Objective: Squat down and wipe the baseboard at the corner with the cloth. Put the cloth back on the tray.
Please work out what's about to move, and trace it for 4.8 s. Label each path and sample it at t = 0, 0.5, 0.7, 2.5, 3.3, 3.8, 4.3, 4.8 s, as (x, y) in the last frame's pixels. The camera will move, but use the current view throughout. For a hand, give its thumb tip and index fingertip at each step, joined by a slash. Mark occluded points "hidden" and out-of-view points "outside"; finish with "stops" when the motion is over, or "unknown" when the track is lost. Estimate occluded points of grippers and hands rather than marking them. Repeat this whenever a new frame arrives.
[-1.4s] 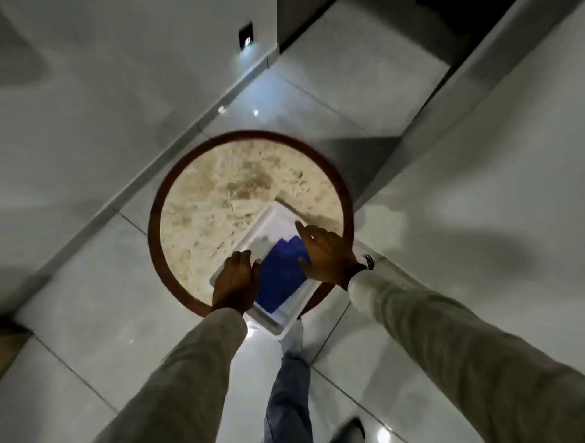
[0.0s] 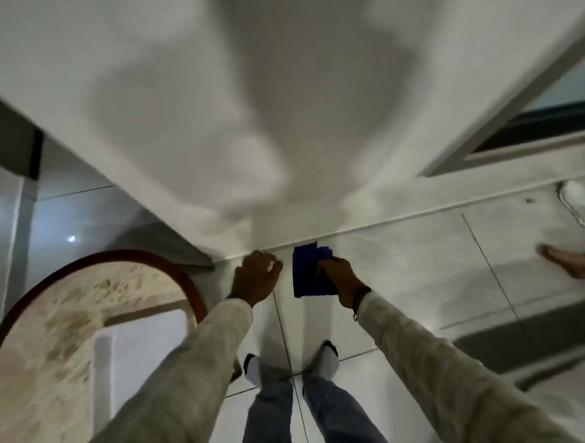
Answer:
blue cloth: (311, 270) (335, 261) (322, 259) (306, 246) (324, 239) (300, 233) (166, 314) (140, 378)
left hand: (277, 262)/(274, 266) (308, 246)/(318, 230) (303, 245)/(315, 230) (302, 235)/(315, 227) (309, 242)/(314, 228) (293, 242)/(297, 241) (155, 331)/(159, 327) (147, 413)/(141, 411)
right hand: (318, 275)/(314, 268) (335, 267)/(338, 260) (322, 263)/(323, 257) (307, 247)/(308, 244) (324, 241)/(327, 234) (306, 241)/(299, 232) (190, 293)/(183, 284) (153, 340)/(150, 339)

